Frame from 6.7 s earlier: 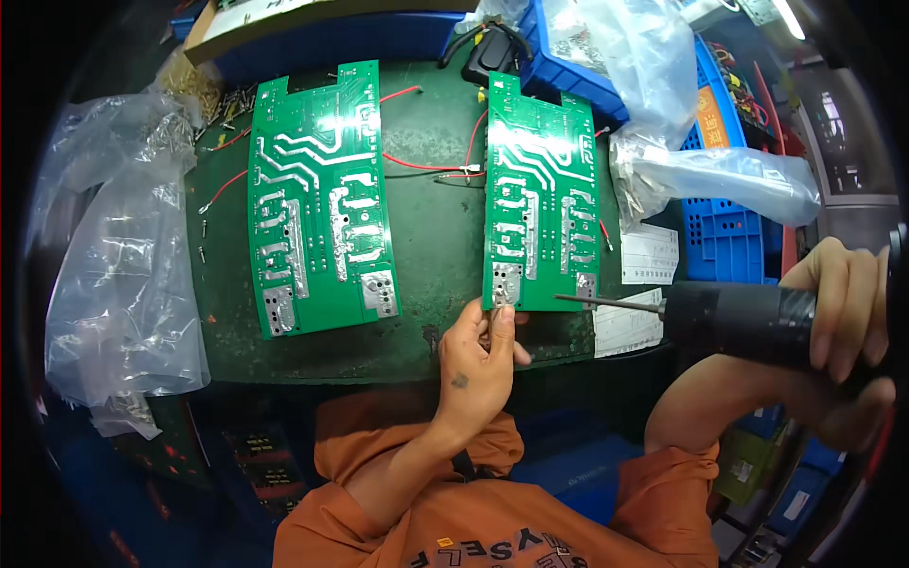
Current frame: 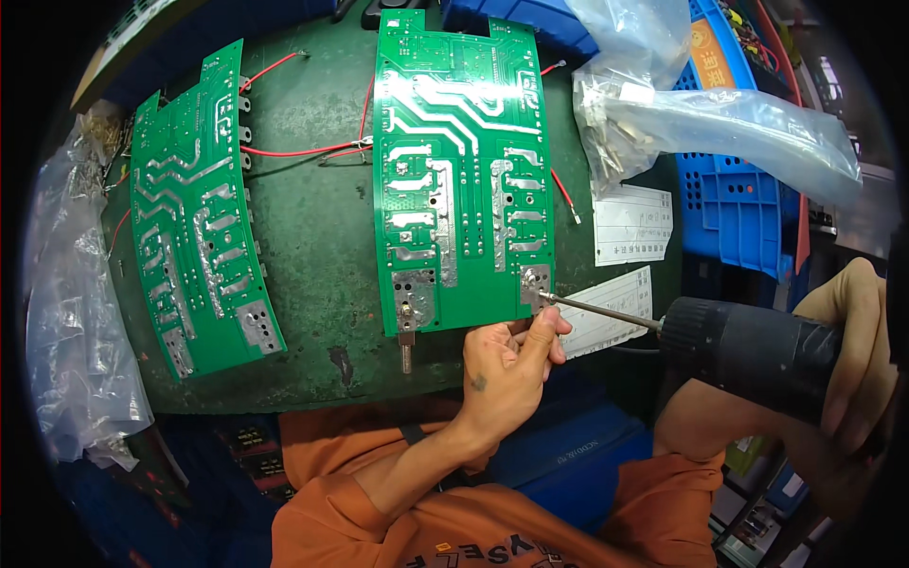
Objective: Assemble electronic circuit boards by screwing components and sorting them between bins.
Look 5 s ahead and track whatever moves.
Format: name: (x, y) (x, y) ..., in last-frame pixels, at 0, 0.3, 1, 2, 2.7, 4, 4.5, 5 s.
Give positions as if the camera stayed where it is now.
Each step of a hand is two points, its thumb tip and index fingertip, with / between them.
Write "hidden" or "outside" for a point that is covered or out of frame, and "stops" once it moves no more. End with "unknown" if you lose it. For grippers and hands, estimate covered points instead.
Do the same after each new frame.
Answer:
black electric screwdriver: hidden hidden (734, 312) (777, 485) (721, 539) outside outside outside
green circuit board with red wires: (463, 173) (464, 172) (463, 170) (475, 157) stops
clear plastic bag of terminals: (78, 327) (78, 327) (78, 327) (78, 327) (78, 327) (96, 313) (123, 285) (119, 280)
left hand: (553, 311)/(561, 312) (555, 309)/(564, 317) (554, 307)/(563, 320) (121, 331)/(121, 305) (116, 258)/(120, 250) (65, 330)/(64, 318) (107, 263)/(96, 246) (111, 258)/(101, 247)

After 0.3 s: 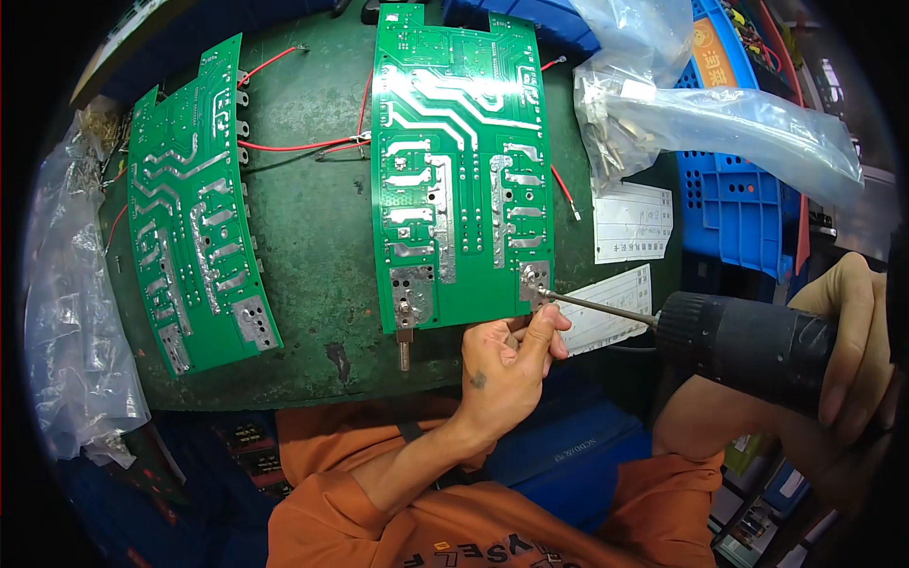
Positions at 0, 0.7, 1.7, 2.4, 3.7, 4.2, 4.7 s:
black electric screwdriver: hidden (736, 313) (776, 489) (718, 542) outside outside outside
green circuit board with red wires: (462, 168) (460, 166) (473, 153) stops
clear plastic bag of terminals: (78, 327) (78, 327) (78, 327) (78, 327) (93, 309) (120, 281) (116, 276)
left hand: (552, 307)/(561, 315) (552, 305)/(561, 318) (117, 328)/(116, 302) (113, 255)/(116, 247) (62, 327)/(61, 315) (105, 260)/(93, 243) (108, 255)/(98, 243)

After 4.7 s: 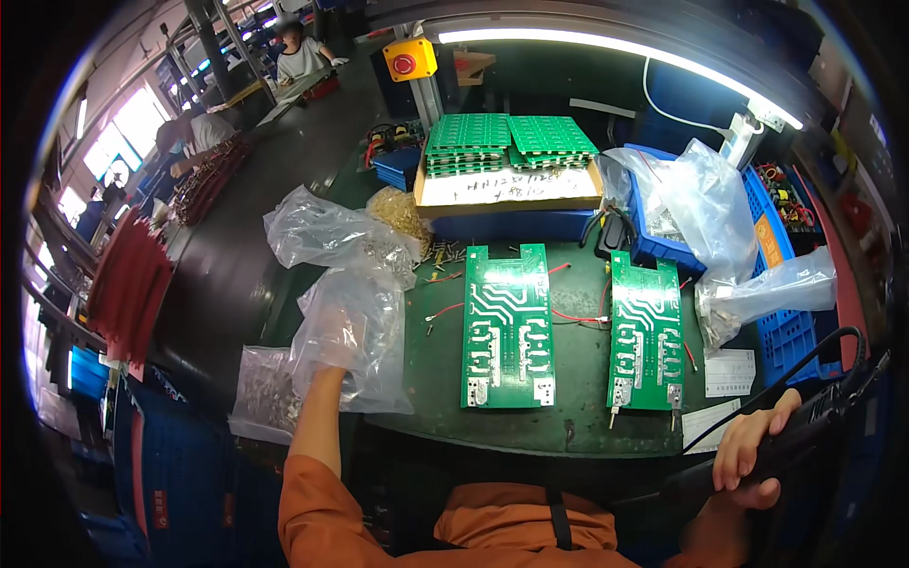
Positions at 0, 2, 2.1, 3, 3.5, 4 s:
black electric screwdriver: (753, 460) hidden hidden (729, 463) (735, 461) (723, 479)
threaded metal terminal post: hidden hidden (362, 411) (434, 451) (478, 471) (508, 481)
small silver screw: hidden hidden hidden hidden (510, 467) (532, 469)
left hand: (364, 320)/(350, 307) (338, 352)/(345, 352) (359, 394)/(363, 392) (430, 332)/(419, 325) (501, 469)/(503, 464) (529, 483)/(537, 479)

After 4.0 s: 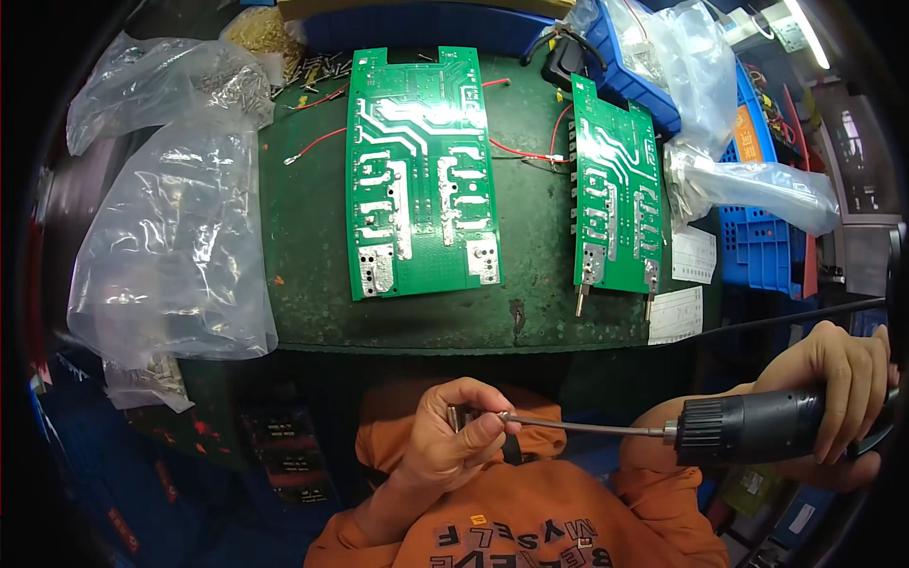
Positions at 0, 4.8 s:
threaded metal terminal post: (454, 417) (483, 310)
left hand: (489, 420)/(498, 408) (500, 295)/(506, 283)

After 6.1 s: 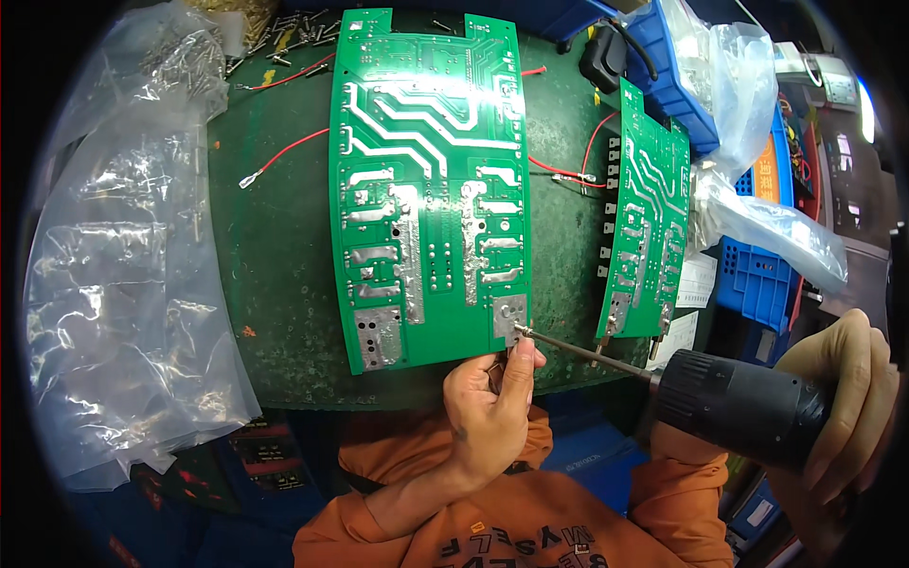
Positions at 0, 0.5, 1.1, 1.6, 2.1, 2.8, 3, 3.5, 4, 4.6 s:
black electric screwdriver: hidden hidden (736, 404) (717, 386) (794, 437) (786, 502) (791, 483) (778, 484) (747, 501) (758, 504)
threaded metal terminal post: hidden hidden hidden hidden (474, 409) (410, 436) (385, 446) (305, 471) (425, 482) (432, 466)
small silver screw: hidden hidden hidden hidden hidden hidden hidden hidden (508, 514) (528, 507)
left hand: (525, 347)/(531, 329) (529, 348)/(534, 331) (527, 348)/(530, 329) (525, 343)/(533, 328) (500, 402)/(493, 360) (298, 62)/(303, 56) (328, 69)/(324, 57) (381, 413)/(388, 381) (477, 480)/(485, 461) (492, 456)/(496, 433)

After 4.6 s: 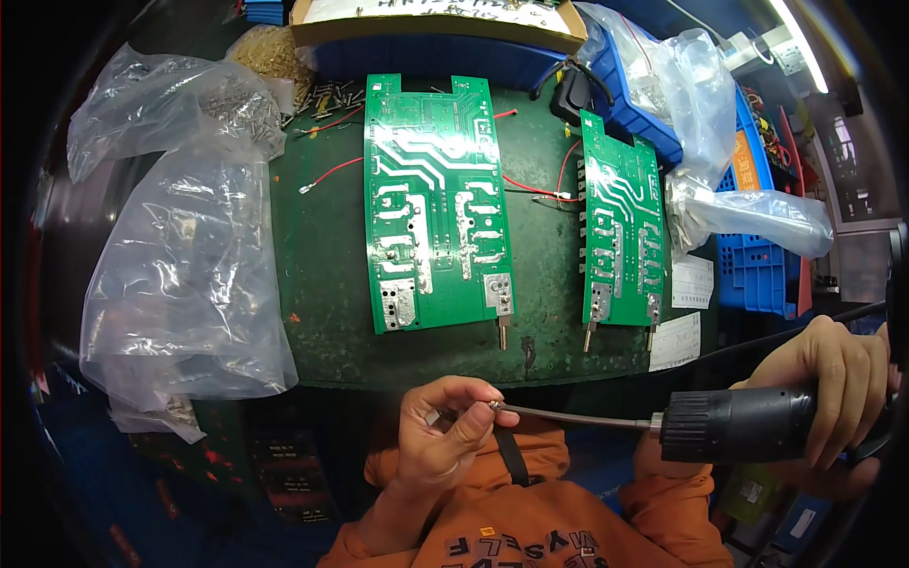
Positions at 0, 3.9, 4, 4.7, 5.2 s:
black electric screwdriver: (750, 425) (609, 322) (595, 323) (496, 330) (487, 314)
threaded metal terminal post: (433, 417) (405, 347) stops
small silver screw: (496, 405) (412, 321) (410, 321) (399, 313) (408, 316)
left hand: (484, 408)/(489, 391) (418, 331)/(428, 319) (419, 332)/(428, 319) (420, 328)/(429, 309) (423, 329)/(428, 308)

